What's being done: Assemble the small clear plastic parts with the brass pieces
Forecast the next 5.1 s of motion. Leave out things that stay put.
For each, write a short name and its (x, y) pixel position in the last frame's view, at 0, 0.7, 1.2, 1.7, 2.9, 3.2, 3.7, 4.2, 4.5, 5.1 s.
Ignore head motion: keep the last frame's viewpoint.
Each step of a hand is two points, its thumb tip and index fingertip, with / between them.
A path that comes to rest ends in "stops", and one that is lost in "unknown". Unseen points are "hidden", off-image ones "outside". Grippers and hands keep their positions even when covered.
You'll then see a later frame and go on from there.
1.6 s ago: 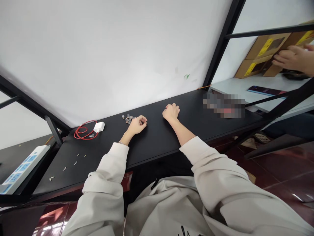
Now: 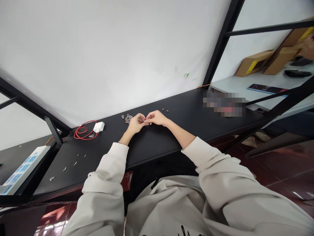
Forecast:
left hand: (150, 124)/(144, 120) (150, 123)/(144, 119) (149, 123)/(144, 121) (149, 122)/(144, 120) (149, 122)/(145, 120) (149, 122)/(146, 120) (148, 121)/(147, 119) (146, 119)/(145, 119) (143, 120)/(143, 119) (143, 121)/(143, 119)
right hand: (144, 122)/(146, 121) (144, 122)/(147, 121) (144, 122)/(148, 121) (144, 121)/(145, 119) (144, 121)/(145, 125) (144, 121)/(146, 125) (143, 120)/(143, 122) (144, 116)/(147, 119) (145, 129)/(145, 123) (144, 128)/(144, 126)

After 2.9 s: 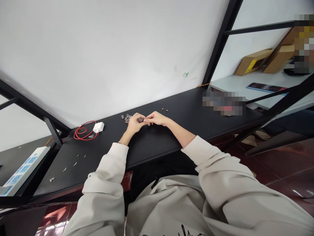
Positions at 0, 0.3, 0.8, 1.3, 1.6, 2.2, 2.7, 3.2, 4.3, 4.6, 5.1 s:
left hand: (149, 122)/(145, 120) (149, 122)/(146, 120) (147, 120)/(146, 119) (145, 119)/(145, 118) (142, 120)/(142, 119) (142, 121)/(142, 119) (141, 121)/(142, 119) (141, 121)/(142, 119) (124, 119)/(125, 114) (123, 119)/(126, 114) (119, 119)/(123, 115)
right hand: (143, 121)/(145, 125) (143, 121)/(145, 125) (142, 119)/(143, 122) (143, 116)/(147, 119) (145, 129)/(144, 123) (144, 128)/(144, 126) (139, 130)/(141, 122) (140, 125)/(149, 116) (139, 125)/(140, 113) (138, 125)/(139, 114) (138, 125)/(137, 116)

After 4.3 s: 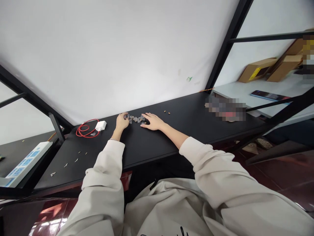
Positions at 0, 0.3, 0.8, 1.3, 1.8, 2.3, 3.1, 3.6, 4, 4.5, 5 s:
small clear plastic part: hidden hidden hidden hidden hidden hidden (148, 119) (149, 119) (148, 120) (142, 119) (145, 120)
pile of small clear plastic parts: (135, 119) (135, 120) (133, 119) (134, 119) (134, 120) (136, 120) (136, 120) (134, 120) (127, 119) stops
left hand: (126, 119)/(128, 114) (125, 119)/(128, 114) (121, 119)/(125, 115) (122, 119)/(126, 115) (123, 118)/(127, 115) (133, 119)/(135, 116) (136, 121)/(135, 120) (135, 120)/(134, 119) (146, 125)/(146, 120) (139, 121)/(141, 120) (143, 124)/(145, 119)
right hand: (141, 126)/(142, 114) (140, 126)/(141, 115) (140, 126)/(139, 117) (136, 118)/(137, 112) (137, 114)/(136, 114) (148, 119)/(143, 117) (148, 121)/(144, 118) (151, 117)/(145, 116) (148, 121)/(146, 116) (144, 118)/(139, 113) (146, 122)/(144, 119)

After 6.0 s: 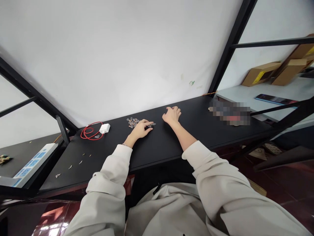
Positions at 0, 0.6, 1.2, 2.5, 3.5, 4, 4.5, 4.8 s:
left hand: (152, 128)/(154, 123) (153, 127)/(156, 121) (149, 126)/(153, 125) (144, 124)/(149, 121) (149, 126)/(150, 122) stops
right hand: (165, 116)/(166, 110) (166, 119)/(168, 114) (167, 119)/(166, 115) (152, 126)/(151, 124) (149, 125)/(149, 125) stops

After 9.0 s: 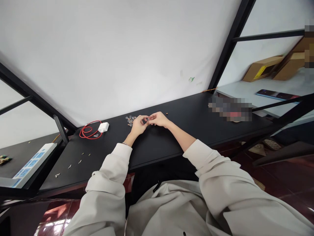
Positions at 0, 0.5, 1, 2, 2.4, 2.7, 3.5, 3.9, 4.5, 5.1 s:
right hand: (148, 123)/(148, 121) (148, 124)/(148, 121) (146, 123)/(147, 121) (145, 119)/(147, 122) (147, 118)/(148, 120) (148, 118)/(148, 120) (149, 121)/(147, 120) (146, 121)/(147, 121) (146, 120)/(147, 121) (164, 111)/(164, 108)

